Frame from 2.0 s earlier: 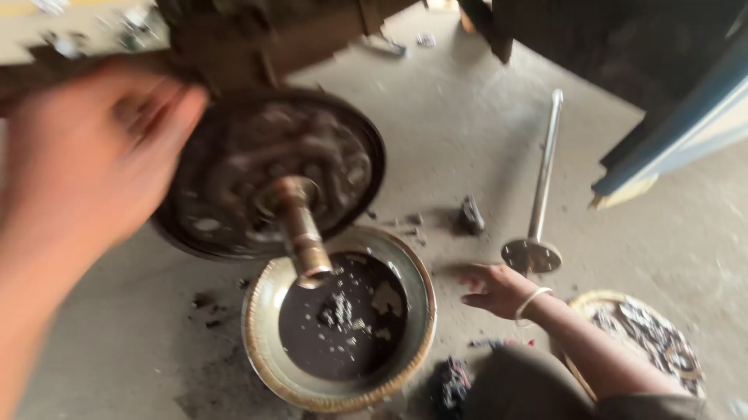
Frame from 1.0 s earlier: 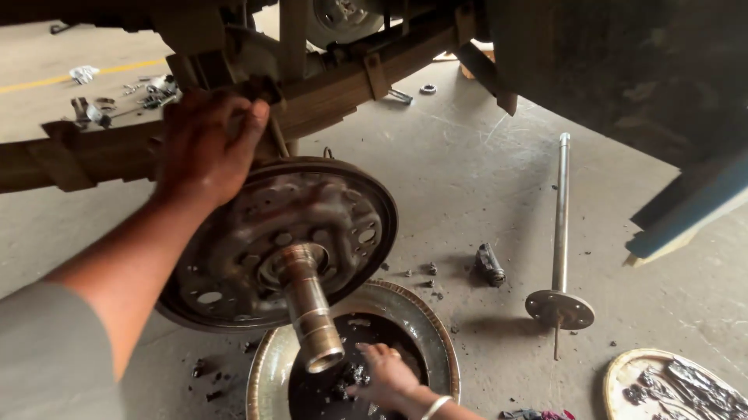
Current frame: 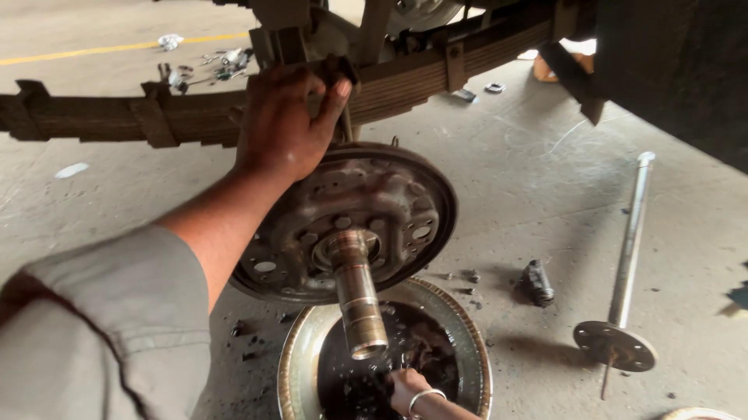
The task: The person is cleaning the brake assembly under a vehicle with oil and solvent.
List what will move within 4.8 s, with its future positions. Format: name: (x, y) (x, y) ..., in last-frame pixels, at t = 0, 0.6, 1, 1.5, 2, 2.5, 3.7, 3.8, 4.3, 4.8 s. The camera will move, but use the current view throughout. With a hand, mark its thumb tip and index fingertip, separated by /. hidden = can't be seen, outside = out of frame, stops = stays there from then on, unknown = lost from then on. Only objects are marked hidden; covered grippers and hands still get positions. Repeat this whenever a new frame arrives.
dark oil-soaked scrubbing rag: (395, 373) (418, 253) (371, 181) (414, 267) (421, 190) (428, 226) (443, 220) (430, 205) (417, 202) (410, 202)
left hand: (349, 91)/(319, 100) (355, 93)/(325, 91) (361, 97)/(329, 100) (356, 91)/(325, 86) (356, 89)/(325, 89) (359, 100)/(332, 85) (357, 99)/(323, 96) (358, 97)/(324, 95) (360, 95)/(324, 98) (354, 91)/(323, 88)
right hand: (399, 399)/(386, 377) (419, 259)/(426, 230) (393, 205)/(368, 186) (423, 277)/(413, 254) (436, 212)/(434, 190) (435, 239)/(432, 224) (436, 228)/(436, 219) (432, 224)/(431, 211) (428, 224)/(425, 215) (427, 228)/(425, 211)

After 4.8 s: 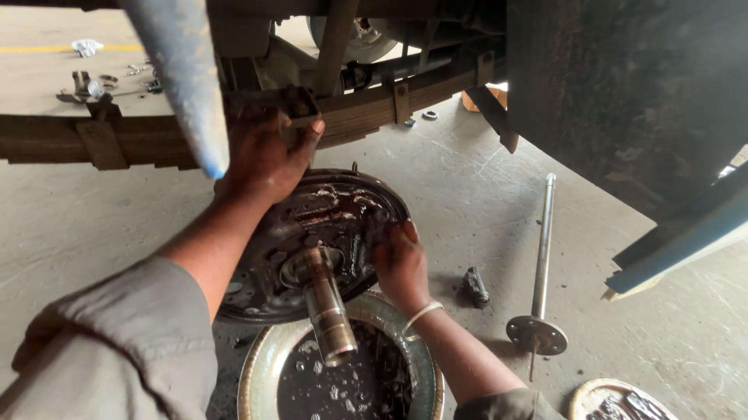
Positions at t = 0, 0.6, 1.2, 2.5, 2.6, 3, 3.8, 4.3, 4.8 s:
dark oil-soaked scrubbing rag: (378, 231) (383, 243) (356, 398) (364, 274) (364, 283) (371, 282) (368, 258) (367, 271) (358, 276)
left hand: (322, 129)/(290, 123) (321, 131)/(288, 123) (312, 129)/(277, 112) (319, 122)/(282, 112) (319, 120)/(280, 108) (316, 120)/(279, 105) stops
right hand: (386, 250)/(384, 235) (380, 252)/(380, 246) outside/(351, 401) (366, 286)/(362, 272) (367, 301)/(362, 288) (372, 298)/(368, 278) (364, 274)/(363, 263) (362, 274)/(365, 268) (353, 283)/(359, 269)

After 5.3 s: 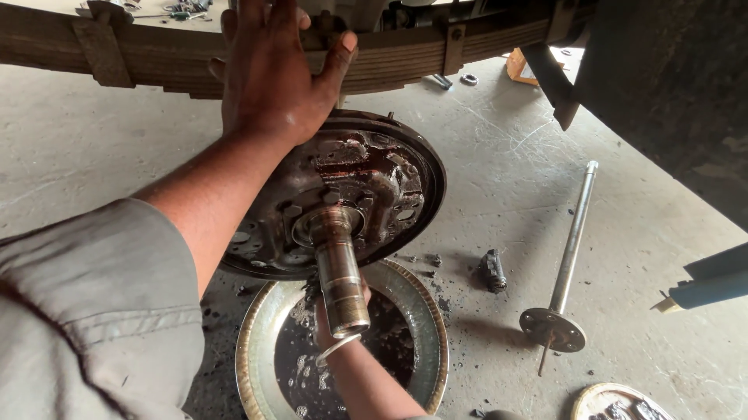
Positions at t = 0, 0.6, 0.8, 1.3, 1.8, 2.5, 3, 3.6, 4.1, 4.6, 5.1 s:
dark oil-soaked scrubbing rag: (318, 289) (353, 345) (361, 330) (390, 277) (339, 155) (346, 148) (400, 175) (421, 211) (422, 188) (385, 154) (420, 215)
left hand: (352, 47)/(302, 3) (341, 27)/outside (347, 33)/(303, 3) (343, 52)/(320, 9) (333, 40)/(322, 28) (325, 64)/(302, 20) (313, 52)/(297, 20) (313, 51)/(299, 20) (313, 58)/(299, 22) (313, 59)/(299, 21) (308, 49)/(297, 16)
right hand: (365, 262)/(358, 255) (348, 356)/(356, 334) (355, 361)/(359, 346) (387, 297)/(383, 277) (347, 172)/(326, 143) (356, 177)/(348, 157) (396, 193)/(393, 186) (423, 213)/(422, 207) (411, 207)/(414, 204) (379, 181)/(379, 160) (418, 204)/(414, 200)

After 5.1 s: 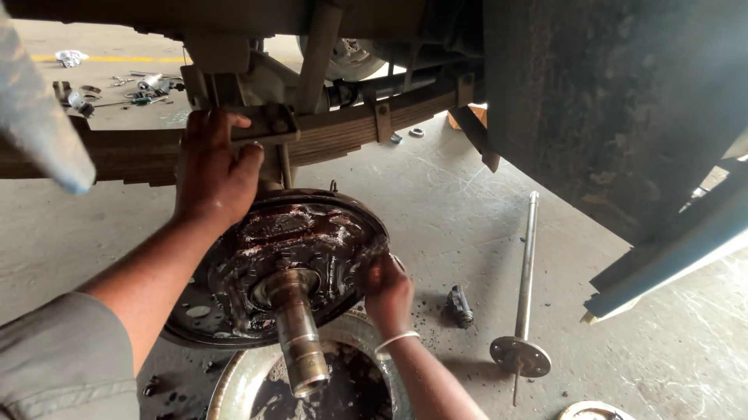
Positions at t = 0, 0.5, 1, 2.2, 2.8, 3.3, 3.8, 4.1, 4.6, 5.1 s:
dark oil-soaked scrubbing rag: (372, 268) (349, 220) (373, 257) (335, 404) (314, 211) (249, 235) (255, 236) (253, 268) (330, 236) (255, 250)
left hand: (251, 146)/(238, 122) (247, 145)/(236, 119) (249, 149)/(239, 124) (262, 141)/(247, 116) (290, 135)/(288, 115) (296, 132)/(296, 112) (308, 126)/(303, 115) (304, 133)/(305, 114) (304, 144)/(309, 126) (314, 145)/(318, 130)
right hand: (368, 259)/(365, 255) (351, 234)/(354, 214) (374, 261)/(376, 248) (338, 386)/(335, 386) (299, 235)/(307, 198) (250, 240)/(233, 236) (261, 246)/(251, 247) (252, 306)/(240, 285) (309, 254)/(331, 232) (237, 271)/(279, 232)

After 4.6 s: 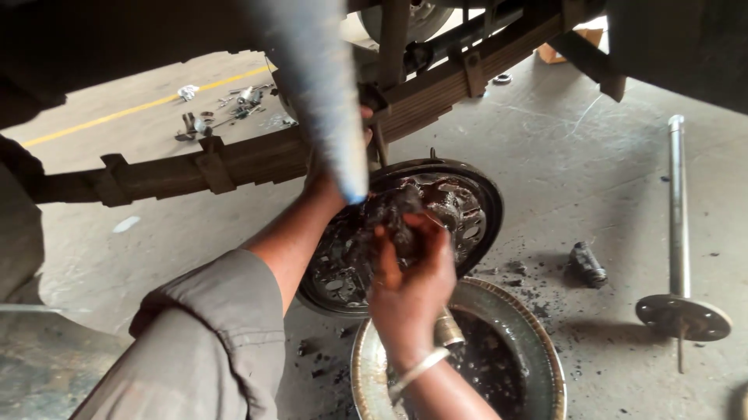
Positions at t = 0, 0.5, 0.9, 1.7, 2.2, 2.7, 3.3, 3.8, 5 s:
dark oil-soaked scrubbing rag: (400, 222) (334, 246) (320, 285) (342, 240) (318, 281) (396, 318) (351, 305) hidden (365, 298)
left hand: (362, 135)/(363, 116) (370, 134)/(372, 118) (370, 137)/(372, 118) (376, 130)/(378, 115) (377, 131)/(378, 115) (368, 131)/(370, 113) (366, 135)/(367, 117) (363, 126)/(363, 107) (357, 124)/(357, 104)
right hand: (383, 243)/(400, 217) (322, 268)/(352, 226) (329, 315)/(324, 276) (334, 254)/(347, 227) (334, 322)/(320, 285) (402, 344)/(400, 314) (371, 326)/(358, 306) (424, 335)/(424, 322) (353, 319)/(374, 285)

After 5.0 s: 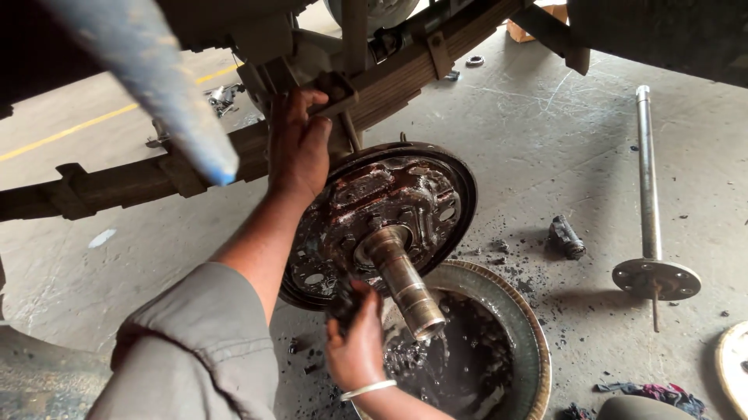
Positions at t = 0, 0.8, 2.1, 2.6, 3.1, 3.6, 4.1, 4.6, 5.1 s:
dark oil-soaked scrubbing rag: (348, 299) (345, 278) (367, 313) (372, 270) (377, 220) (384, 161) (330, 183) (325, 194) (331, 185)
left hand: (323, 124)/(321, 103) (323, 124)/(321, 103) (314, 130)/(312, 108) (308, 126)/(301, 99) (302, 121)/(287, 96) (302, 114)/(289, 119) (298, 118)/(292, 119) (298, 127)/(290, 120) (298, 134)/(290, 123)
right hand: (337, 321)/(356, 285) (356, 307)/(346, 276) (372, 322)/(377, 304) unknown

